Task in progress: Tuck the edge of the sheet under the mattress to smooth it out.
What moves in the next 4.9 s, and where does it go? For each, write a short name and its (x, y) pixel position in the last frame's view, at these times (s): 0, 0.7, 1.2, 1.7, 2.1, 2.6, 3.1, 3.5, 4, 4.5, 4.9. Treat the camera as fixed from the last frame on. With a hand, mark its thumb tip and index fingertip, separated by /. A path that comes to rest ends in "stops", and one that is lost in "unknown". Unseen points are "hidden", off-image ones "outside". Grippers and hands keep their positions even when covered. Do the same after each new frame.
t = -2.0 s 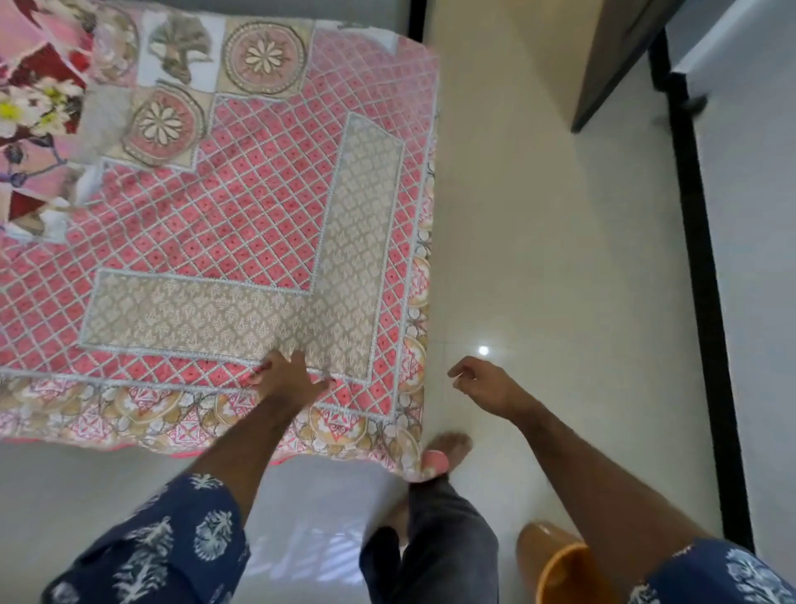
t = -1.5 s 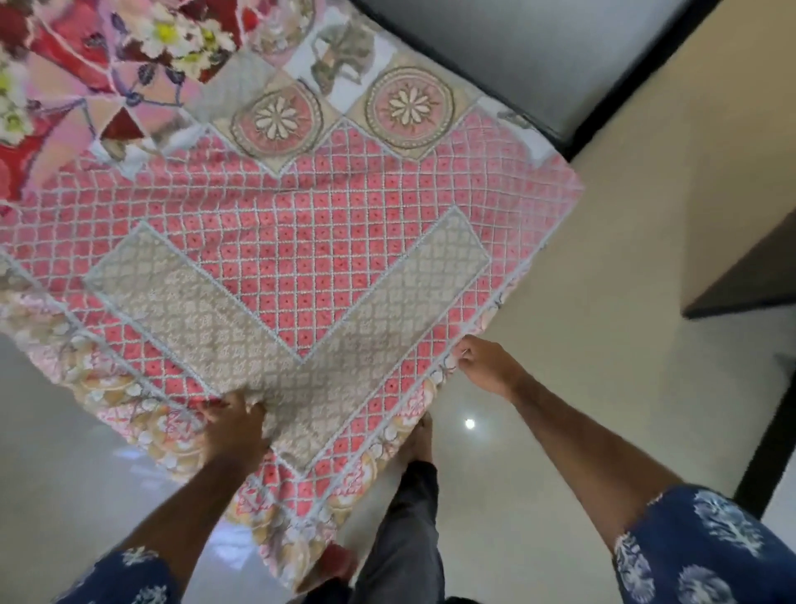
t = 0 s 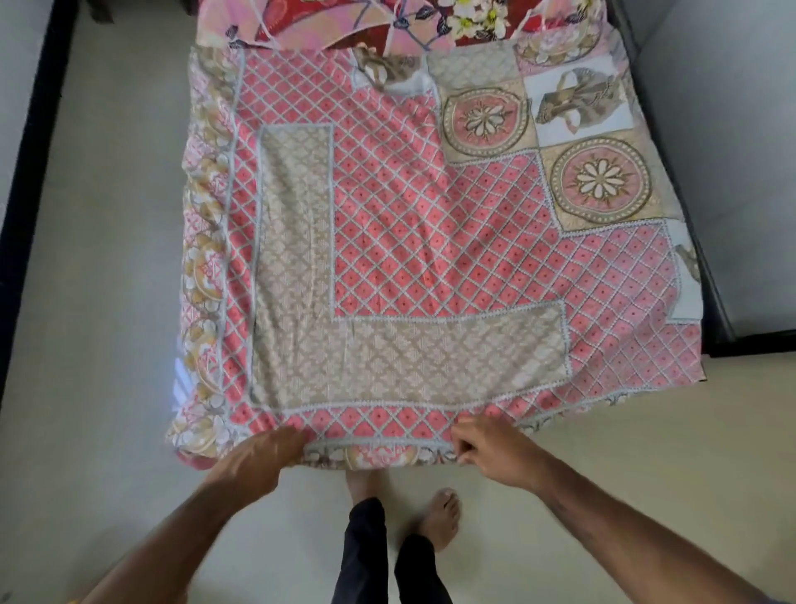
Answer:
pink lattice-patterned sheet: (429, 249) (432, 268) (403, 247) (316, 236) (285, 240) (274, 231) (307, 237) (365, 246) (454, 225) (486, 225) (506, 214)
left hand: (279, 466)/(310, 443) (294, 466)/(307, 469) (199, 394)/(178, 384) (186, 378)/(171, 373) (180, 397)/(161, 409) (140, 464)/(134, 480) (180, 309)/(182, 289) (278, 304)/(276, 282) (508, 283)/(489, 253) (565, 275)/(554, 224) (552, 286)/(539, 224)
right hand: (464, 461)/(466, 458) (464, 472)/(450, 470) (296, 327)/(290, 328) (159, 276)/(189, 255) (180, 270)/(184, 271) (70, 344)/(69, 346) (258, 288)/(266, 252) (384, 275)/(406, 251) (622, 271)/(625, 236) (672, 224)/(686, 205) (641, 121)/(631, 142)

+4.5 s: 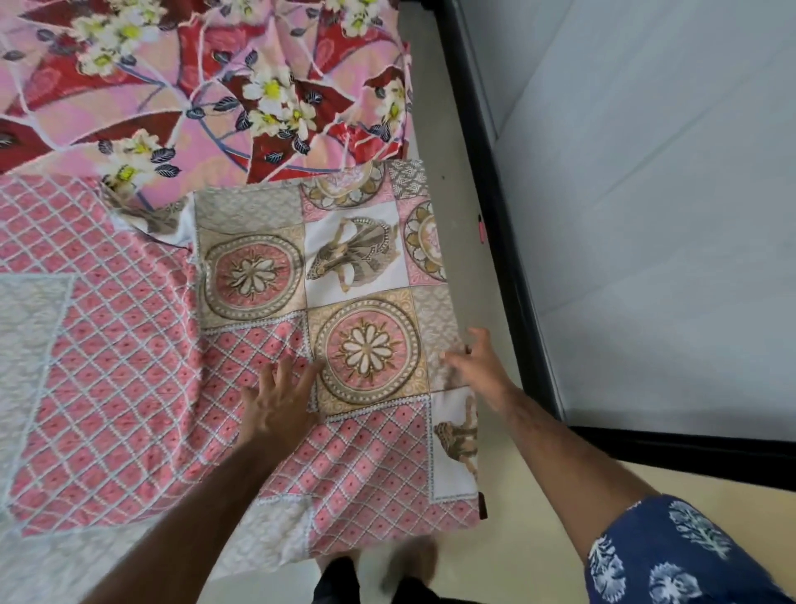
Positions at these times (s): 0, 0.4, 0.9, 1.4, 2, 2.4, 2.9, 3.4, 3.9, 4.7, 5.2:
pink lattice-patterned sheet: (230, 361) (251, 350) (293, 322) (330, 341) (288, 338) (240, 357) (103, 375) outside (10, 322) (30, 343) outside
left hand: (326, 414)/(318, 354) (320, 422)/(311, 349) (395, 395)/(359, 347) (438, 388)/(419, 367) (331, 406)/(312, 382) (151, 490)/(119, 469) outside outside outside outside outside
right hand: (440, 356)/(465, 330) (420, 244)/(422, 258) (492, 250)/(493, 276) (531, 264)/(524, 268) (402, 303)/(385, 291) (264, 367)/(236, 346) outside outside outside outside outside

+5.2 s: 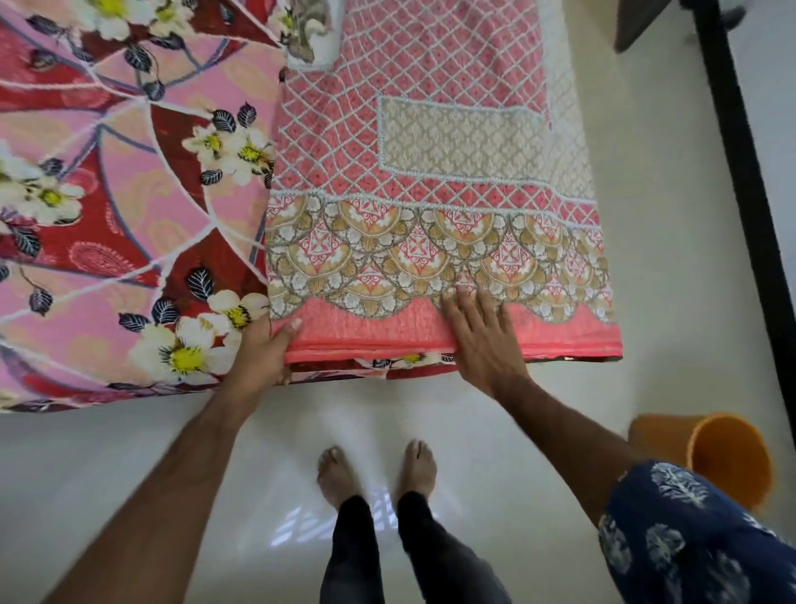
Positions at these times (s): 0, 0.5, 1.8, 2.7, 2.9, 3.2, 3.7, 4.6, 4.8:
pink lattice-patterned sheet: (435, 174) (448, 184) (452, 180) (397, 111) (401, 107) (393, 88) (374, 83) (381, 26) (381, 26)
red and pink floral bedsheet: (137, 199) (137, 199) (137, 199) (137, 199) (137, 199) (137, 199) (137, 199) (127, 29) (132, 31)
left hand: (300, 318)/(303, 320) (304, 349)/(309, 346) (266, 361)/(244, 338) (269, 183)/(252, 163) (241, 207)/(239, 190) (257, 146)/(251, 147) (280, 28)/(273, 23) outside outside
right hand: (460, 350)/(451, 298) (503, 342)/(475, 297) (425, 333)/(413, 328) (257, 104)/(273, 113) (248, 109)/(267, 122) (259, 47)/(269, 53) outside outside outside

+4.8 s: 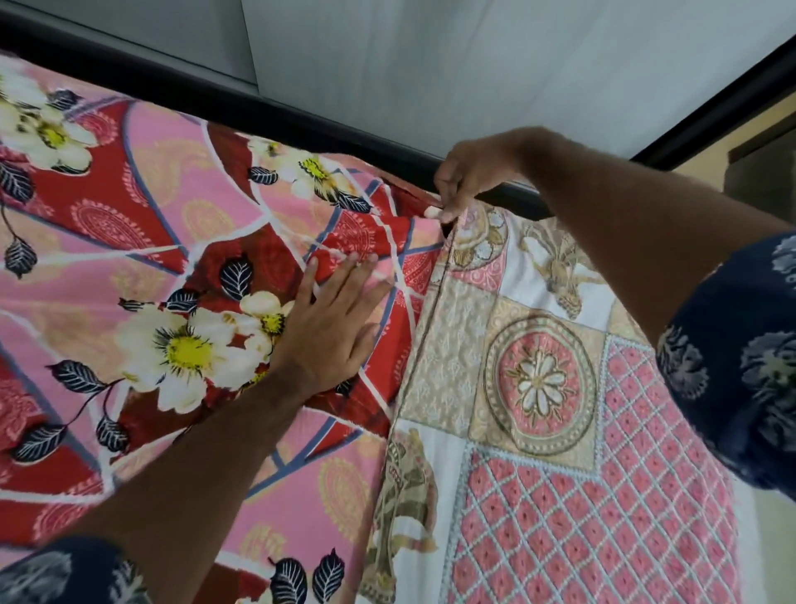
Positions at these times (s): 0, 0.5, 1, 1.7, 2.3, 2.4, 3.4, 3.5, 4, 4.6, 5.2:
pink lattice-patterned sheet: (560, 448) (552, 438) (553, 443) (595, 477) (593, 565) (594, 574) (580, 491) (582, 488) (569, 481) (573, 495) (557, 543)
red and pink floral bedsheet: (205, 336) (98, 463) stops
left hand: (372, 322)/(383, 276) (368, 321)/(383, 273) (368, 319)/(382, 275) (374, 325)/(384, 285) (416, 427)/(389, 457) (423, 430)/(390, 441) (458, 289)/(435, 297) (463, 284)/(437, 303) (445, 249)/(436, 259) (449, 246)/(433, 242) (405, 561)/(402, 530)
right hand: (446, 223)/(457, 211) (457, 158)/(464, 125) (456, 161)/(464, 146) (395, 359)/(428, 306) (513, 517)/(541, 466) (503, 526)/(534, 469) (493, 337)/(514, 298) (494, 337)/(515, 297) (504, 313)/(531, 275) (481, 330)/(517, 285) outside/(456, 601)

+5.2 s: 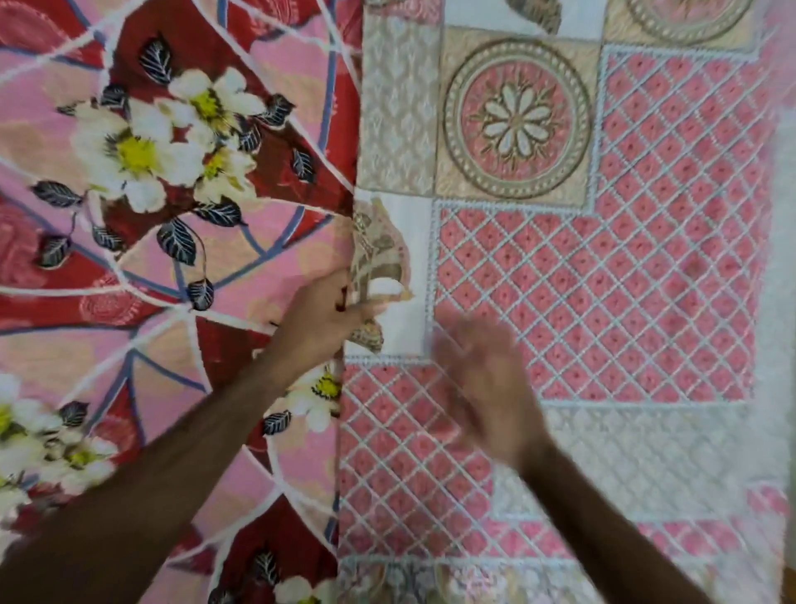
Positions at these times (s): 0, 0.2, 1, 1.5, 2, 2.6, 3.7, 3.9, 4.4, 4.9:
pink lattice-patterned sheet: (560, 299) (556, 339) (561, 450) (557, 443) (616, 483) (659, 510) (677, 476) (678, 449) (664, 408) (671, 339)
left hand: (389, 305)/(386, 285) (380, 300)/(365, 293) (374, 389)/(359, 337) (532, 552)/(559, 505) outside outside (712, 601)/(743, 568) (747, 496)/(775, 452) (715, 432)/(701, 380) (704, 418)/(679, 350)
right hand: (443, 372)/(441, 329) (528, 291)/(552, 240) (567, 482)/(587, 440) outside outside outside outside outside/(778, 588) outside (784, 273)/(756, 243)

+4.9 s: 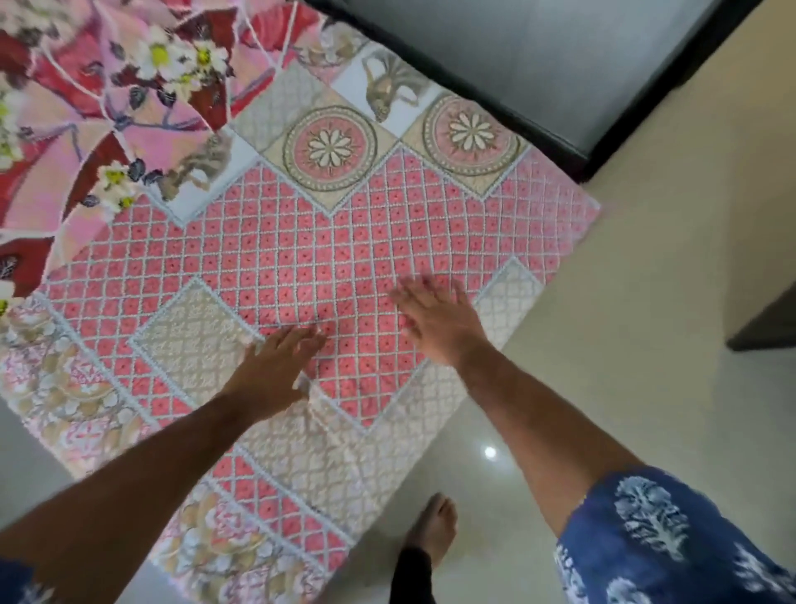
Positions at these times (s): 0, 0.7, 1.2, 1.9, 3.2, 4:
pink lattice-patterned sheet: (305, 305) (341, 254) (372, 202) (375, 170) (245, 15) hidden
red and pink floral bedsheet: (112, 112) (112, 112) (112, 112) (112, 112) (136, 82) (87, 35)
left hand: (306, 396)/(322, 334) (369, 292)/(353, 263) (453, 165)/(395, 134) (442, 112)/(390, 128) outside outside
right hand: (405, 322)/(390, 284) (460, 217)/(444, 175) (465, 113)/(460, 105) (436, 79)/(419, 84) outside outside

